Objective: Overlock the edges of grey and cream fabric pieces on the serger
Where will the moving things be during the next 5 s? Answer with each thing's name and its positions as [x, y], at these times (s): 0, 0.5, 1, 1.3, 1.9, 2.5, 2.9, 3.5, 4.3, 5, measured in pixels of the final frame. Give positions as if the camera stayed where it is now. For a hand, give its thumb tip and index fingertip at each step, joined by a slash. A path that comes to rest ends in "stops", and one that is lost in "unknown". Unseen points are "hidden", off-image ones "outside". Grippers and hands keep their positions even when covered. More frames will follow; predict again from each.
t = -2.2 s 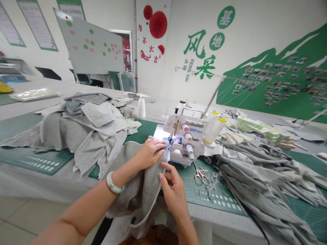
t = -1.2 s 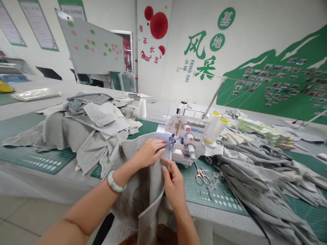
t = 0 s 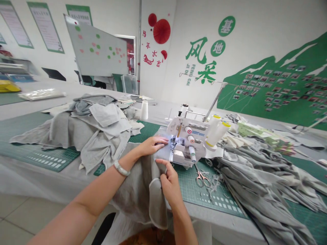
grey fabric piece: [143, 182] [138, 178] [123, 162] [128, 162] [127, 162] [129, 159] [130, 158] [129, 156] [131, 153] [131, 153]
left hand: [164, 145]/[170, 144] [125, 165]/[126, 167] [163, 149]/[167, 147] [167, 151]/[170, 147] [169, 153]/[170, 150] [168, 156]/[171, 150] [167, 155]/[169, 153] [160, 151]/[167, 149] [166, 158]/[170, 154] [165, 155]/[170, 152]
right hand: [163, 177]/[156, 162] [166, 177]/[160, 162] [165, 174]/[159, 168] [162, 184]/[158, 187] [155, 190]/[159, 204] [168, 180]/[163, 173] [168, 176]/[166, 177] [167, 173]/[164, 171] [167, 170]/[165, 167] [168, 166]/[167, 157]

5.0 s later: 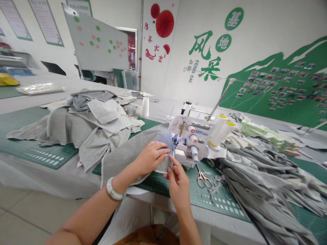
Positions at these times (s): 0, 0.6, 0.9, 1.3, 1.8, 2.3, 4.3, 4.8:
grey fabric piece: [131, 152] [132, 152] [132, 151] [132, 150] [133, 149] [133, 149] [142, 161] [143, 162]
left hand: [167, 155]/[171, 152] [167, 161]/[172, 155] [168, 160]/[172, 155] [167, 155]/[168, 154] [164, 152]/[166, 153] [159, 150]/[166, 149] [168, 119]/[168, 126] unknown
right hand: [170, 167]/[169, 157] [169, 171]/[169, 157] [168, 173]/[170, 157] [169, 174]/[170, 159] [169, 172]/[169, 156] [168, 170]/[169, 153] [156, 172]/[156, 159] [156, 173]/[157, 159]

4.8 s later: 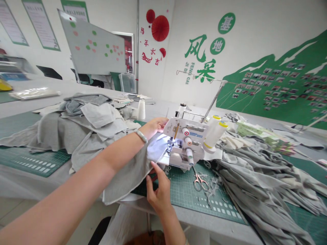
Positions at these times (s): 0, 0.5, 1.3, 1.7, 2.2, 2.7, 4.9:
grey fabric piece: [137, 167] [136, 165] [130, 179] [132, 186] [131, 191] [138, 199] [139, 189]
right hand: [150, 178]/[151, 163] [151, 177]/[151, 164] [152, 184]/[148, 184] [157, 184]/[159, 182] [137, 217]/[136, 208] [155, 231]/[155, 230] [164, 165]/[162, 157]

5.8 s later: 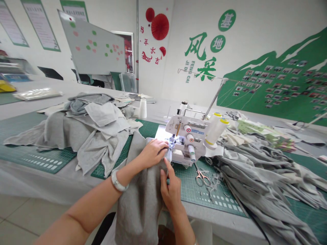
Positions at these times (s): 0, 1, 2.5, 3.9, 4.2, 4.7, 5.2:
grey fabric piece: [141, 191] [142, 189] [145, 177] [150, 164] [151, 169] [150, 168] [155, 162]
left hand: [167, 150]/[170, 149] [166, 151]/[168, 149] [164, 149]/[169, 147] [140, 159]/[160, 150] [154, 156]/[165, 150] [161, 155]/[167, 151] [157, 153]/[168, 150]
right hand: [163, 172]/[164, 159] [165, 172]/[162, 159] [166, 166]/[163, 154] [162, 163]/[160, 151] [160, 162]/[159, 151] [159, 164]/[159, 153] [172, 165]/[173, 161]

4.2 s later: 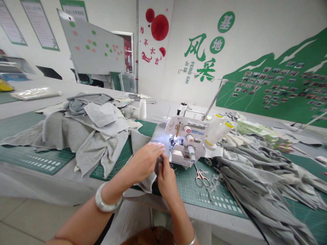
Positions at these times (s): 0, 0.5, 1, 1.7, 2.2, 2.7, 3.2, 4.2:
grey fabric piece: [150, 170] [150, 169] [155, 163] [149, 157] [146, 162] [143, 158] [143, 159] [150, 164]
left hand: [154, 157]/[165, 151] [161, 156]/[166, 152] [156, 153]/[168, 151] [151, 145]/[165, 144] [158, 151]/[163, 152] [152, 146]/[160, 146] [153, 146]/[158, 146] [150, 139]/[154, 137]
right hand: [160, 163]/[159, 152] [159, 165]/[159, 154] [172, 166]/[172, 162] [166, 159]/[161, 168] [165, 157]/[160, 166] [166, 163]/[162, 171] [161, 169]/[158, 177] [161, 174]/[157, 179]

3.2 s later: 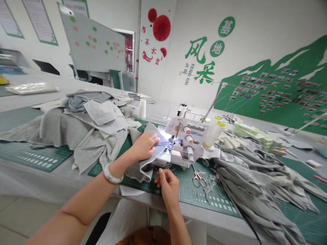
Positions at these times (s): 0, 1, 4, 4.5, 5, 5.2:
grey fabric piece: [143, 158] [149, 163] [150, 167] [148, 167] [143, 174] [143, 173]
left hand: [153, 146]/[157, 146] [151, 138]/[154, 137] [179, 119]/[179, 121] [159, 132]/[159, 129] [148, 153]/[147, 159] [146, 155]/[146, 159]
right hand: [160, 169]/[157, 176] [161, 173]/[156, 179] [169, 172]/[169, 184] [168, 172]/[169, 185] [198, 182]/[194, 181] [206, 186]/[205, 186]

